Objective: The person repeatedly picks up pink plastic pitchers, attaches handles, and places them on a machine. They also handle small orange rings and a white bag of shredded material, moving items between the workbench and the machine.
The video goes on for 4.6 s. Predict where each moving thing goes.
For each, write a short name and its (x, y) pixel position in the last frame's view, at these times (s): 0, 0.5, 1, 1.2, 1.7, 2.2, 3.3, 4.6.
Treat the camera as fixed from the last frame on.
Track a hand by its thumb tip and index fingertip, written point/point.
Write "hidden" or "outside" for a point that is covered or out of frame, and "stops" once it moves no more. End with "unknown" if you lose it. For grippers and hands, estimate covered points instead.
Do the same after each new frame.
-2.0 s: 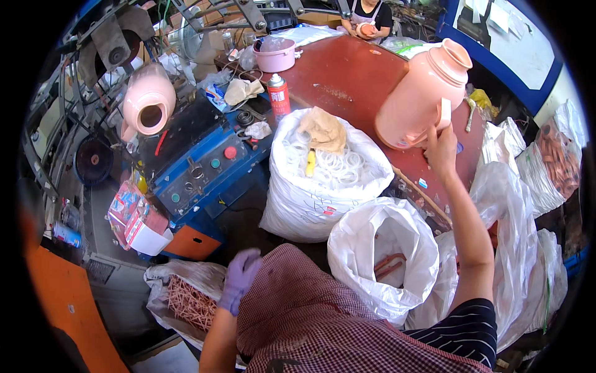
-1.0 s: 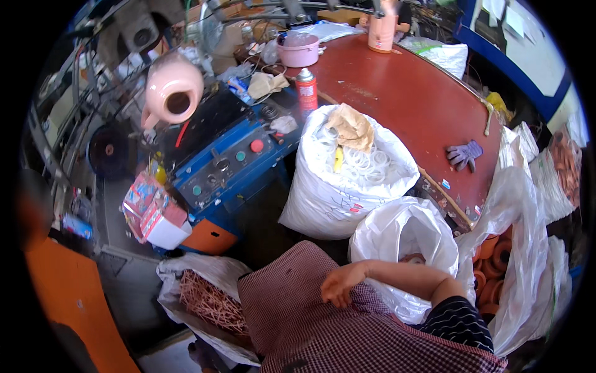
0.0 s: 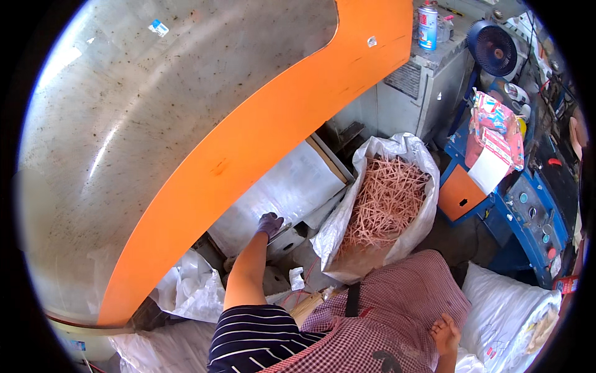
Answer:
pink plastic pitcher: hidden hidden hidden hidden (295, 191) hidden (418, 250) (448, 266)
strip of red and white labels: (493, 162) (493, 162) (493, 162) (493, 162) (493, 162) (493, 162) (491, 175) (494, 172)
left hand: (283, 219)/(275, 217) (291, 218)/(283, 215) (273, 231)/(264, 225) (270, 231)/(260, 223) (291, 216)/(281, 203) (297, 194)/(287, 181) (383, 255)/(391, 237) (425, 282)/(436, 268)
right hand: (453, 322)/(445, 315) (456, 320)/(448, 312) (457, 326)/(449, 316) (457, 325)/(449, 316) (447, 326)/(442, 320) (441, 323)/(436, 318) (494, 192)/(492, 197) (486, 287)/(484, 288)

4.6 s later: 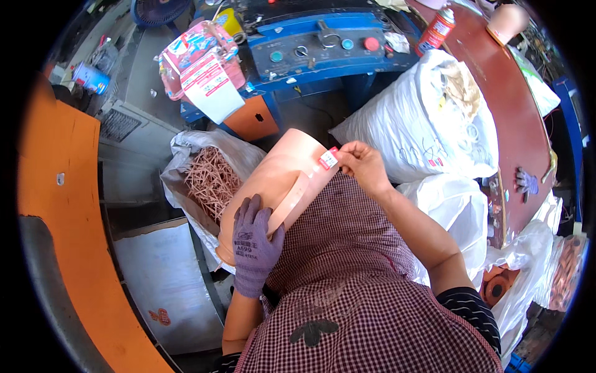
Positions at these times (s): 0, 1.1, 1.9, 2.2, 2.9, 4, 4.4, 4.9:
pink plastic pitcher: (275, 194) (296, 189) (309, 175) (293, 182) (299, 177) (255, 191) (248, 214) (268, 218)
small red and white sticker: (328, 159) (320, 167) (338, 145) (336, 146) (329, 147) hidden hidden hidden
beige wiping cloth: (461, 89) (461, 89) (405, 112) (314, 153) (450, 75) (462, 95) stops
thin pink plastic stick: hidden hidden hidden hidden hidden (124, 181) (141, 122) (175, 131)
left hand: (277, 226)/(267, 210) (272, 221)/(261, 206) (294, 196)/(276, 178) (294, 201)/(277, 188) (288, 203)/(270, 187) (140, 213)/(152, 149) (148, 154)/(169, 113) (172, 153)/(199, 132)
right hand: (337, 150)/(338, 153) (431, 107)/(430, 106) (410, 119)/(403, 108) (323, 180)/(318, 166) (452, 95)/(450, 84) (362, 212)/(357, 198) (344, 223)/(346, 177) (330, 225)/(323, 185)

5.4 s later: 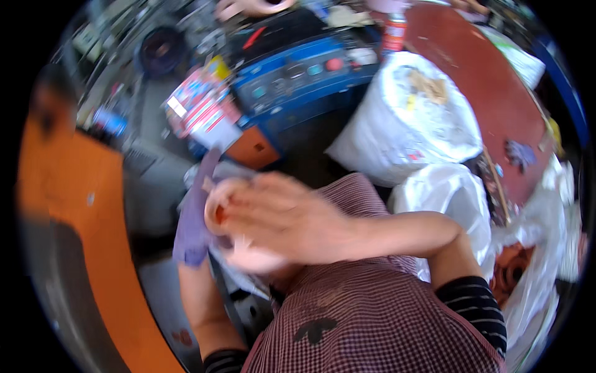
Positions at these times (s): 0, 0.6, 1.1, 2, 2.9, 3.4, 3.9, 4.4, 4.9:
pink plastic pitcher: (256, 6) (256, 6) (256, 6) (256, 6) outside (388, 156) (395, 192) (388, 181) (397, 176)
pink plastic pitcher: (247, 228) (246, 251) (198, 209) (285, 197) (232, 194) (182, 34) outside outside outside
left hand: (232, 216)/(215, 157) (236, 265)/(200, 189) (181, 220)/(114, 210) (340, 208)/(310, 167) (230, 214)/(161, 180) (200, 70)/(87, 94) (283, 11)/outside (274, 15)/outside (278, 15)/outside
right hand: (271, 235)/(249, 223) (295, 245)/(280, 233) (428, 118)/(431, 119) (326, 212)/(313, 205) (269, 14)/outside (418, 168)/(428, 114) (405, 165)/(417, 133) (394, 160)/(409, 127) (390, 166)/(408, 127)

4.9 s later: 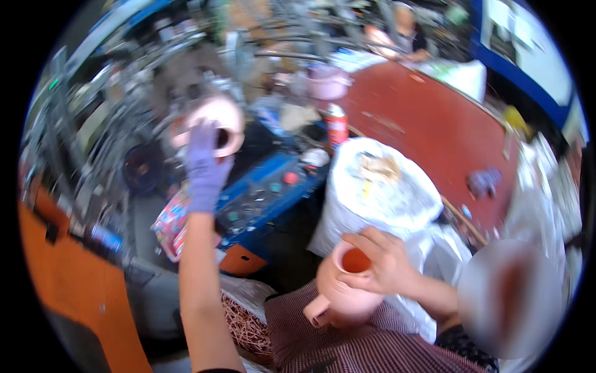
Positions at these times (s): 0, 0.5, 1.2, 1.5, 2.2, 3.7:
pink plastic pitcher: (346, 284) (363, 297) (339, 295) (322, 299) (267, 303) (308, 308)
orange round base ring: hidden hidden hidden hidden (365, 320) (367, 299)
left hand: (230, 152)/(216, 121) (322, 281)/(316, 224) (294, 297)/(277, 256) (261, 292)/(254, 260) (229, 343)/(231, 330) (259, 323)/(223, 278)
right hand: (341, 276)/(350, 239) (493, 248)/(495, 243) (493, 274)/(505, 272) (512, 271)/(523, 256) (372, 313)/(371, 306) (420, 294)/(420, 292)

